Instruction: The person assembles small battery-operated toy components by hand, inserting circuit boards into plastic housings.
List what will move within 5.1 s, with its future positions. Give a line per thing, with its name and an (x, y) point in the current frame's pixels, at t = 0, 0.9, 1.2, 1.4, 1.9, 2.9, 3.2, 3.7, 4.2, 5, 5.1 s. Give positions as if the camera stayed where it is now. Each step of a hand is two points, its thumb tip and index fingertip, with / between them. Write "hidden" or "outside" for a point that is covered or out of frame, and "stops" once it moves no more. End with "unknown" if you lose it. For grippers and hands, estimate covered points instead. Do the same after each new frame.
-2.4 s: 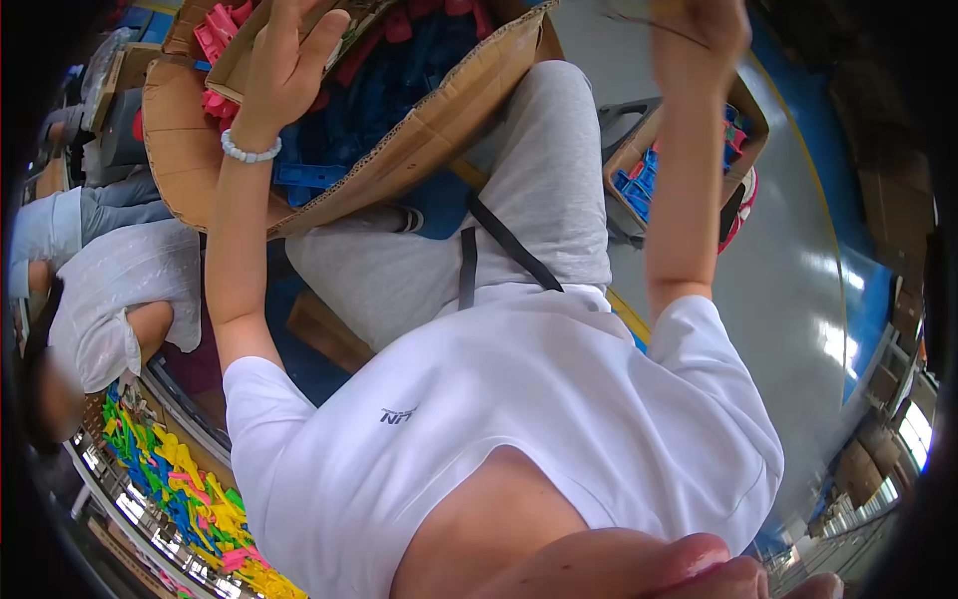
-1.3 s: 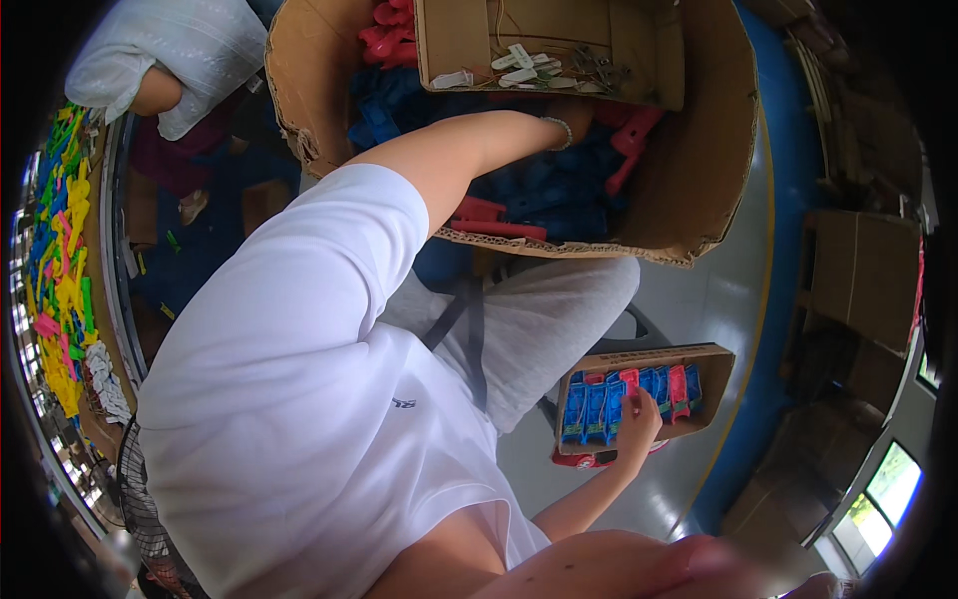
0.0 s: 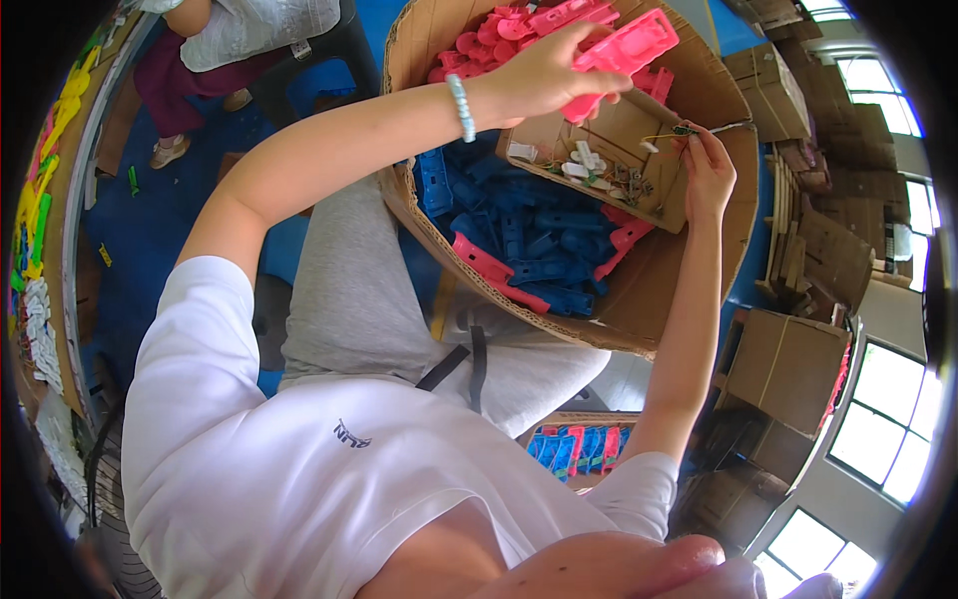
pink plastic housing: (618, 60) (706, 87) (707, 82) (701, 79) (688, 101) (698, 115) (694, 119) (687, 115) (679, 116) (630, 50) (643, 70)
green circuit board with wires: (681, 132) (688, 122) (691, 129) (694, 125) (664, 117) (671, 128) (669, 131) (664, 131) (658, 129) (621, 85) (620, 101)
left hand: (626, 87)/(623, 52) (688, 134)/(696, 79) (687, 134)/(691, 79) (690, 126)/(688, 75) (674, 89)/(687, 76) (674, 114)/(683, 101) (671, 118)/(681, 106) (667, 113)/(677, 100) (657, 104)/(669, 99) (639, 71)/(641, 41) (640, 81)/(641, 65)
right hand: (693, 136)/(687, 125) (702, 131)/(702, 122) (704, 135)/(705, 127) (707, 137)/(707, 129) (680, 125)/(678, 117) (691, 136)/(701, 135) (687, 140)/(700, 140) (684, 136)/(689, 130) (682, 136)/(689, 128) (651, 139)/(657, 125) (691, 146)/(701, 134)

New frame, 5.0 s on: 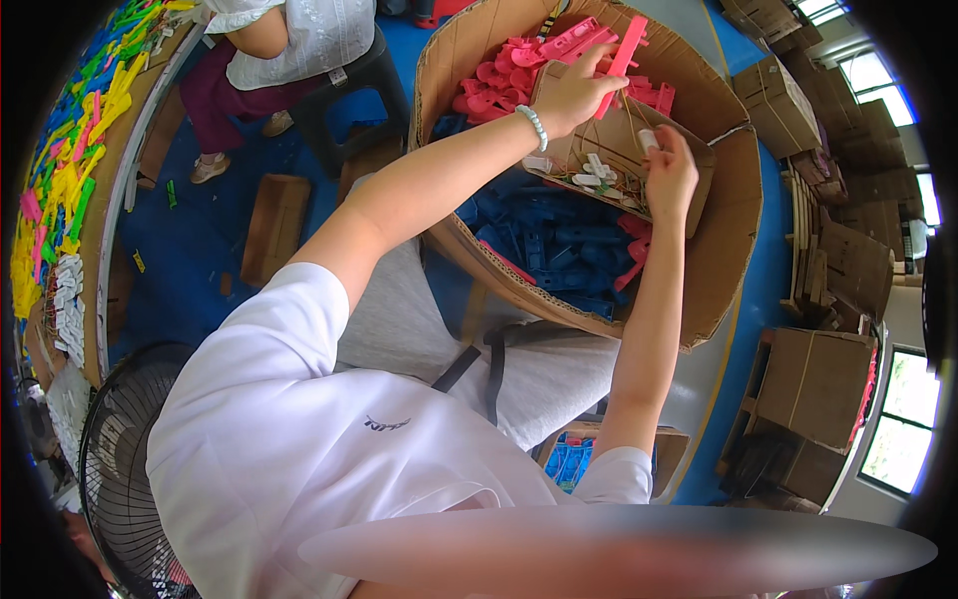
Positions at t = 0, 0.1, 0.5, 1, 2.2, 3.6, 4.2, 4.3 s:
pink plastic housing: (621, 63) (636, 80) (648, 145) (661, 153) hidden (610, 469) stops
green circuit board with wires: (618, 96) (620, 110) (631, 156) (638, 161) hidden (603, 491) hidden hidden
left hand: (630, 79)/(630, 54) (633, 89)/(635, 77) (656, 132)/(662, 136) (658, 127)/(673, 151) (636, 143)/(642, 126) (591, 246)/(600, 222) (615, 296)/(629, 284) (618, 292)/(630, 280)
right hand: (651, 144)/(656, 130) (688, 145)/(695, 133) (698, 138)/(701, 130) (699, 136)/(704, 122) (695, 157)/(708, 145) (615, 468)/(622, 462) (686, 206)/(691, 207) (682, 211)/(686, 211)

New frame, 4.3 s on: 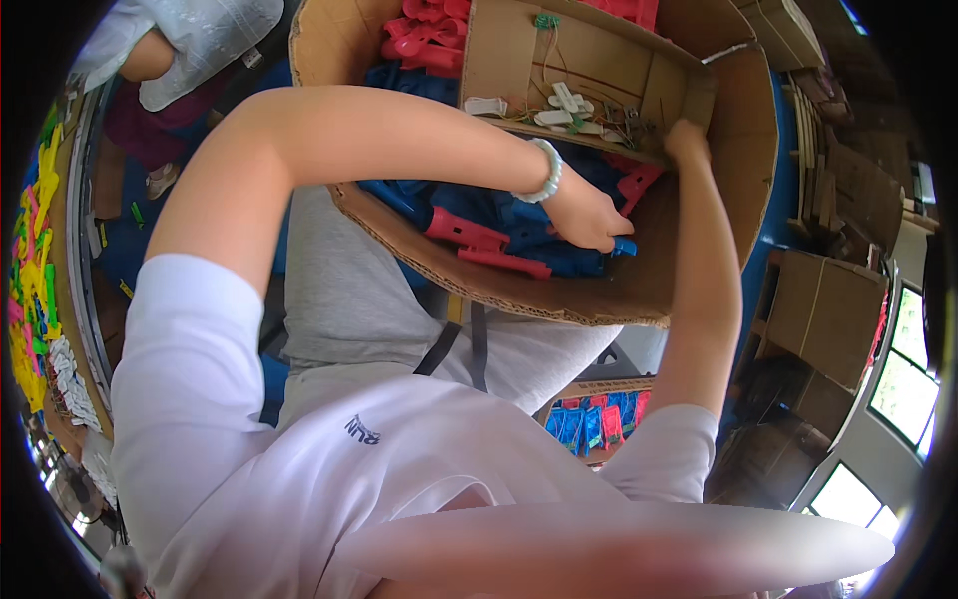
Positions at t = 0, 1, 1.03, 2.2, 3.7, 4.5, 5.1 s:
blue plastic housing: (623, 246) (591, 28) (587, 24) (561, 10) (623, 25) outside outside
green circuit board with wires: hidden (638, 64) (636, 58) (634, 44) (603, 49) (572, 8) (551, 24)
left hand: (593, 246)/(608, 224) (624, 58)/(628, 8) (620, 54)/(622, 5) (612, 28)/outside (601, 24)/outside outside outside
right hand: (665, 125)/(670, 124) (634, 65)/(650, 36) (632, 61)/(648, 34) (655, 52)/(645, 47) (628, 49)/(641, 41) (604, 55)/(589, 31) (615, 69)/(619, 56)

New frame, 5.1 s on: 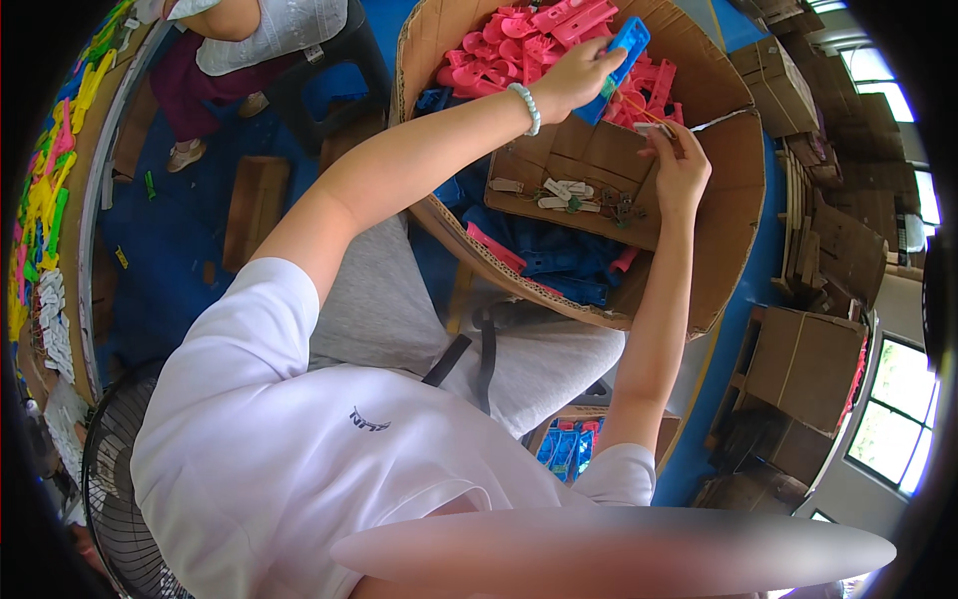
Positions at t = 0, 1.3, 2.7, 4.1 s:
blue plastic housing: (614, 67) (647, 147) (775, 282) (634, 429)
green circuit board with wires: (609, 88) (623, 150) (708, 234) hidden
left hand: (628, 53)/(632, 51) (655, 120)/(657, 147) (711, 220)/(711, 202) (595, 165)/(602, 157)
right hand: (651, 132)/(655, 123) (692, 123)/(696, 118) (756, 241)/(773, 223) (621, 444)/(628, 437)

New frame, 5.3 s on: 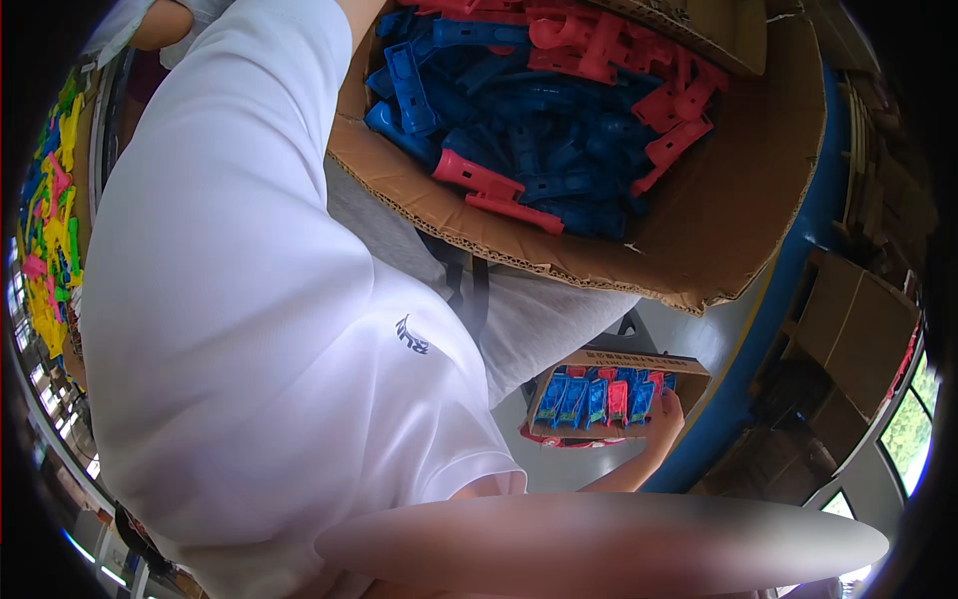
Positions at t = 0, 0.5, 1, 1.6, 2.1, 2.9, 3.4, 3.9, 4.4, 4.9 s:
blue plastic housing: hidden hidden (502, 42) (494, 71) outside outside outside outside stops
green circuit board with wires: hidden hidden hidden hidden (704, 17) outside outside outside stops
shallow cardboard parts tray: (696, 22) (634, 26) outside stops
left hand: outside outside (466, 44)/(482, 33) (445, 69)/(491, 49) outside outside outside outside outside outside
right hand: (658, 396)/(665, 389) (731, 357)/(742, 348) (769, 248)/(781, 227) (680, 89)/(687, 75) (719, 23)/(708, 11) outside outside outside outside outside

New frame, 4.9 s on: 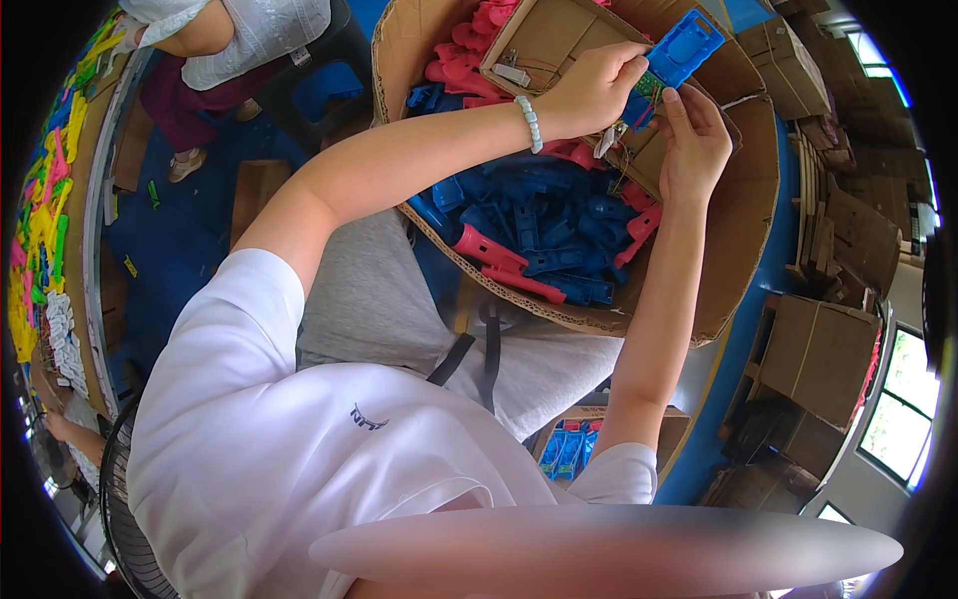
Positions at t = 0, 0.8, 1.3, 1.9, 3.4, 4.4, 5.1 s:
blue plastic housing: (672, 64) (664, 68) (625, 36) (652, 108) (662, 130) (710, 119) (706, 431)
green circuit board with wires: (648, 85) (654, 83) (629, 54) (637, 121) (639, 139) (683, 133) hidden
left hand: (648, 63)/(653, 56) (646, 52)/(661, 48) (622, 26)/(632, 16) (655, 87)/(671, 97) (668, 104)/(689, 130) (669, 129)/(683, 101) (680, 455)/(711, 440)
right hand: (669, 89)/(674, 83) (680, 94)/(673, 84) (635, 124)/(641, 115) (731, 116)/(737, 112) (703, 116)/(703, 101) (693, 135)/(713, 114) (655, 434)/(690, 432)

